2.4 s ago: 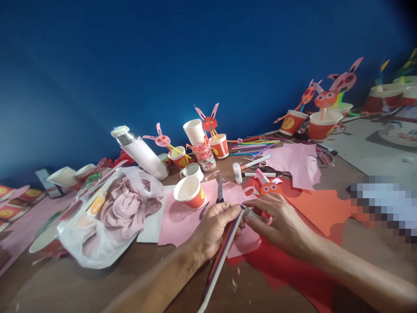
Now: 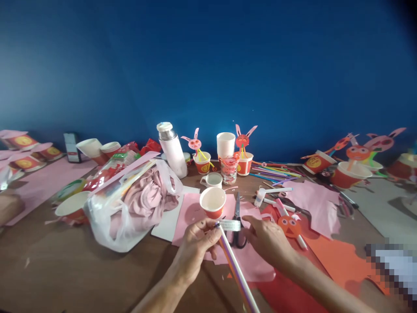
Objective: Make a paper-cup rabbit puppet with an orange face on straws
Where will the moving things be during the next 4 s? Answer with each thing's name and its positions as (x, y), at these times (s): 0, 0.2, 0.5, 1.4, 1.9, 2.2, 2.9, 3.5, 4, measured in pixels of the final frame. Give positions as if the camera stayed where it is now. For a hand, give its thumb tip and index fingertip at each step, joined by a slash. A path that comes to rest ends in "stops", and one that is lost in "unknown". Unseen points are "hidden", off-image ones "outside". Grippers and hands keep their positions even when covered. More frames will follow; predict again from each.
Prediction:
bundle of white, purple and orange straws: (236, 266) (235, 267) (232, 272) (233, 277) (254, 265) (252, 267) (256, 265) (267, 270) (268, 273)
roll of clear tape: (231, 225) (227, 223) (228, 227) (238, 237) (239, 225) (236, 223) (254, 227) stops
black-handled scissors: (238, 222) (237, 220) (238, 224) (284, 245) (279, 252) (275, 257) (269, 265) (264, 263) (265, 264)
left hand: (224, 229)/(220, 232) (221, 227)/(218, 231) (222, 231)/(220, 234) (230, 236)/(229, 241) (233, 227)/(229, 227) (230, 227)/(227, 228) (234, 223)/(229, 224) (244, 230)/(243, 230) (244, 232)/(242, 229)
right hand: (248, 228)/(243, 224) (236, 227)/(243, 226) (242, 228)/(246, 226) (300, 272)/(267, 250) unknown

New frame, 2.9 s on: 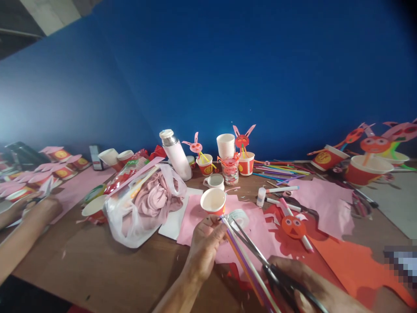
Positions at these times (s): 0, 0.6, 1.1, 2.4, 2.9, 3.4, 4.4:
bundle of white, purple and orange straws: (248, 263) (258, 268) (260, 271) (251, 273) (253, 265) (256, 258) (258, 243)
roll of clear tape: (238, 220) (238, 220) (238, 220) (238, 220) (251, 229) (304, 184) (301, 200)
black-handled scissors: (267, 265) (263, 262) (263, 262) (267, 240) (263, 234) stops
left hand: (227, 222)/(224, 223) (236, 229)/(236, 229) (237, 230)/(237, 228) (225, 221)/(224, 224) (241, 230)/(241, 231) (237, 228)/(232, 231) (246, 231)/(239, 234)
right hand: (299, 303)/(262, 282) (283, 292)/(253, 274) (279, 288)/(269, 293) (275, 252)/(270, 249) (259, 230)/(254, 226) (312, 185)/(309, 185) (252, 244)/(238, 229)

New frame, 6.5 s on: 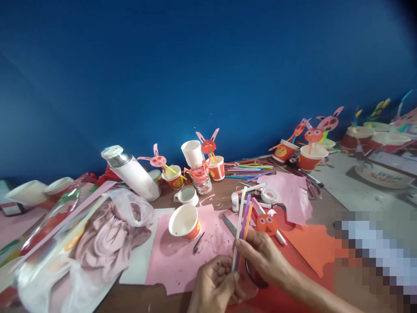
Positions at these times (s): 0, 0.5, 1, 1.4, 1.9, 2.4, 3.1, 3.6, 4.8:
bundle of white, purple and orange straws: (242, 230) (240, 233) (236, 255) (224, 284) (222, 289) (214, 291) (210, 298) (211, 303) (203, 308)
black-handled scissors: (240, 240) (240, 240) (240, 240) (240, 240) (240, 240) (240, 240) (244, 248) (261, 257) (263, 270)
left hand: (241, 269)/(239, 273) (242, 269)/(244, 290) (232, 265)/(241, 254) (217, 251)/(228, 244) (216, 252)/(229, 254) (212, 250)/(226, 263) (209, 252)/(223, 264) (211, 259)/(225, 270) (213, 262)/(221, 276)
right hand: (235, 239)/(248, 254) (232, 246)/(247, 259) (230, 263)/(237, 271) (216, 290)/(231, 302) (217, 290)/(230, 305) (217, 299)/(228, 309) (253, 259)/(257, 259) (263, 267)/(255, 254) (287, 287)/(261, 263)

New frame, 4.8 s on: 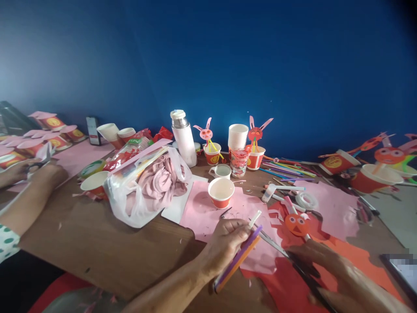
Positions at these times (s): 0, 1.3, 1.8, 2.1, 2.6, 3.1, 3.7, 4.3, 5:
bundle of white, purple and orange straws: (238, 256) (239, 260) (240, 262) (237, 262) (242, 254) (239, 249) (252, 259) (257, 252) (257, 255)
black-handled scissors: (291, 257) (280, 250) (282, 252) (285, 253) (275, 235) (269, 232) (272, 232) stops
left hand: (253, 228)/(257, 241) (259, 240)/(260, 253) (261, 239)/(261, 255) (258, 234)/(259, 252) (254, 223)/(257, 234) (250, 219)/(249, 222) (251, 217)/(249, 232) (259, 228)/(255, 238) (257, 226)/(249, 233)
right hand: (312, 282)/(288, 252) (299, 265)/(280, 248) (300, 267)/(282, 253) (298, 262)/(286, 260) (287, 246)/(279, 237) (282, 240)/(279, 246) (250, 244)/(258, 257) (257, 238)/(262, 251) (305, 271)/(287, 271)

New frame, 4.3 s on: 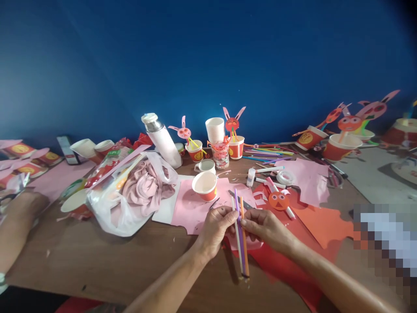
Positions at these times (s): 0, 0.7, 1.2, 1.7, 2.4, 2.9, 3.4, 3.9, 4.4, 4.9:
bundle of white, purple and orange straws: (240, 233) (240, 235) (239, 237) (239, 233) (255, 218) (244, 210) (242, 216) (241, 229) (232, 237) (226, 238)
left hand: (240, 211)/(238, 221) (237, 210)/(232, 218) (237, 209)/(232, 216) (236, 208)/(232, 214) (221, 195)/(227, 211) (244, 218)/(243, 223) (244, 216)/(242, 224) (227, 201)/(230, 204) (228, 201)/(229, 208) (227, 202)/(229, 207)
right hand: (238, 220)/(246, 231) (272, 237)/(261, 242) unknown

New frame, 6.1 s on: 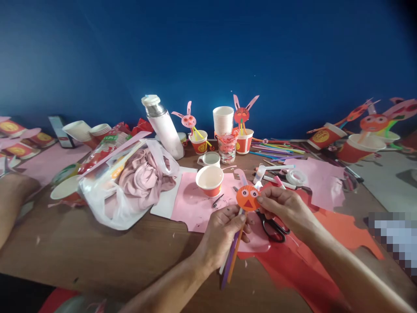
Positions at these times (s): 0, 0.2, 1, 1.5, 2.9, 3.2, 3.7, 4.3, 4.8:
bundle of white, purple and orange straws: (232, 250) (234, 251) (235, 252) (235, 252) (254, 280) (263, 274) (252, 260) (246, 257) (245, 258)
orange paper rabbit face: (248, 197) (248, 199) (246, 202) (246, 202) (267, 243) (263, 229) (255, 208) (250, 205) (250, 204)
left hand: (250, 215)/(252, 219) (251, 215)/(255, 221) (249, 212)/(252, 218) (249, 214)/(251, 219) (252, 254)/(261, 259) (259, 239)/(275, 252) (261, 220)/(257, 224) (253, 216)/(251, 222) (250, 215)/(252, 220)
right hand: (257, 196)/(264, 207) (257, 197)/(263, 207) (254, 201)/(260, 211) (254, 201)/(260, 213) (271, 252)/(251, 219) (272, 232)/(252, 206) (254, 210)/(252, 196) (254, 205)/(257, 214) (254, 204)/(257, 213)

